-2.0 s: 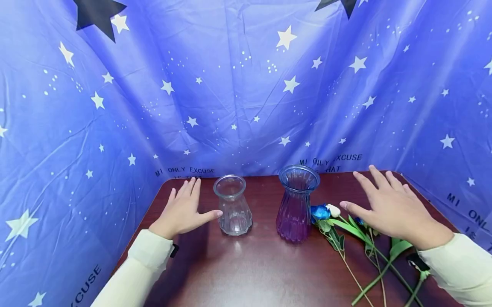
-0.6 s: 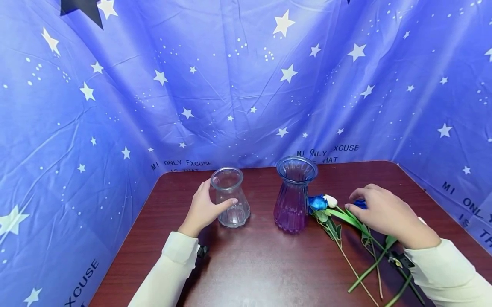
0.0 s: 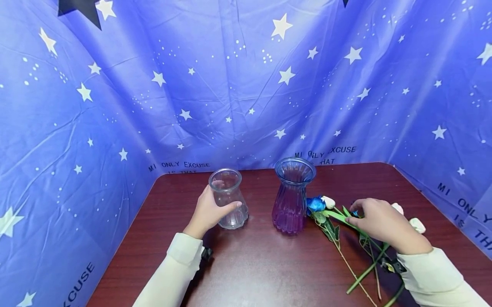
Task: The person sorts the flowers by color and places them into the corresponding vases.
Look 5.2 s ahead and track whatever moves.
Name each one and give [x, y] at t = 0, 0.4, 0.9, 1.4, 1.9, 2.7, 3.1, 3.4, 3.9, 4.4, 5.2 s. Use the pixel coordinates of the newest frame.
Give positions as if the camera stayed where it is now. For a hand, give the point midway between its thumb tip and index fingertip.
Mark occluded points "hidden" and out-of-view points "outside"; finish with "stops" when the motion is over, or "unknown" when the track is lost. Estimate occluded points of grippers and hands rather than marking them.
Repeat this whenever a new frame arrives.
white tulip with green leaves: [361, 230] [358, 228] [359, 228] [358, 228] [359, 227] [359, 227] [361, 225] [362, 221] [363, 216] [363, 208] [363, 199]
right hand: [356, 217] [356, 220] [355, 223] [358, 225] [362, 223] [363, 227] [365, 227] [365, 224] [366, 219] [365, 208] [364, 197]

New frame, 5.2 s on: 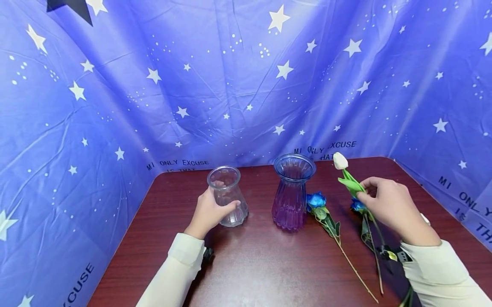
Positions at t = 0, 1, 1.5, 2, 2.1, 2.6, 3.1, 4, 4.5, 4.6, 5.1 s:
white tulip with green leaves: [364, 195] [360, 185] [359, 182] [356, 179] [356, 179] [352, 177] [346, 174] [317, 168] [309, 162] [308, 161] [299, 153]
right hand: [365, 193] [363, 183] [363, 180] [362, 174] [362, 173] [356, 173] [354, 169] [325, 164] [320, 157] [320, 155] [312, 149]

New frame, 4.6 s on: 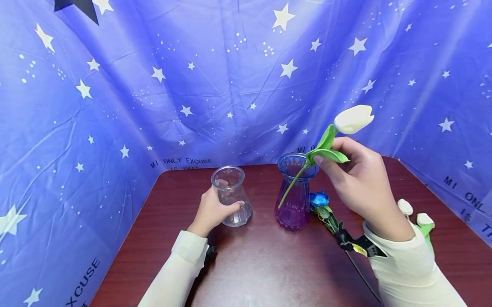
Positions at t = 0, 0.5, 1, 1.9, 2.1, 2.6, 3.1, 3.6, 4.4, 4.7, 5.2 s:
white tulip with green leaves: [311, 160] [302, 152] [296, 146] [280, 136] [275, 137] [265, 140] [256, 147] [249, 154] [242, 165] [238, 168] [235, 173]
right hand: [324, 155] [316, 148] [310, 143] [293, 132] [287, 132] [276, 136] [267, 142] [259, 149] [248, 159] [246, 163] [243, 169]

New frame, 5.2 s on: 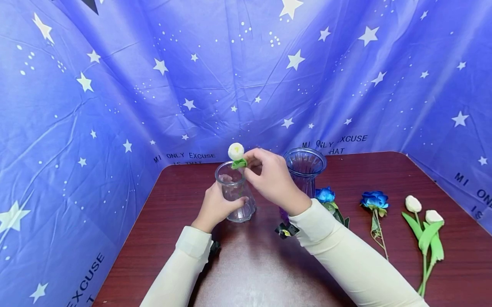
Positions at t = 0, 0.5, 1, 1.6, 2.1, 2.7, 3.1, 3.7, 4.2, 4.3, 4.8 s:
white tulip with green leaves: [240, 170] [236, 172] [230, 174] [223, 179] stops
right hand: [248, 165] [246, 169] [239, 172] [235, 175] [235, 177] [238, 173] [239, 178] [245, 179] [251, 183] [252, 184] [258, 194]

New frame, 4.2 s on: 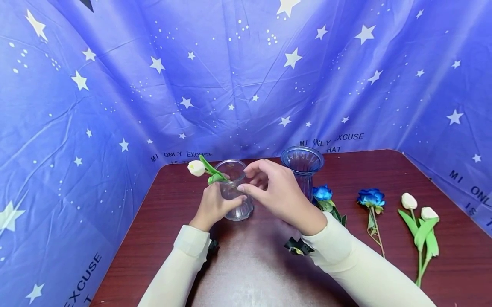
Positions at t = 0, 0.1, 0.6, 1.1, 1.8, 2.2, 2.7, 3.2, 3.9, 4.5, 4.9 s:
right hand: [248, 181] [250, 183] [256, 192] [263, 200] [278, 204] [287, 210] [302, 213] [312, 217] [341, 207] [383, 192] [411, 192]

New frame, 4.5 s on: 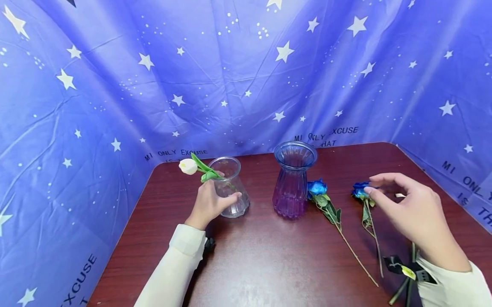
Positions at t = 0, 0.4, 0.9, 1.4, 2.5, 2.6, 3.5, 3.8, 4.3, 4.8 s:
white tulip with green leaves: [413, 243] [413, 243] [413, 243] [413, 243] [413, 243] [413, 243] [408, 232] [407, 232] [408, 231] [410, 222]
right hand: [376, 186] [404, 185] [431, 189] unknown

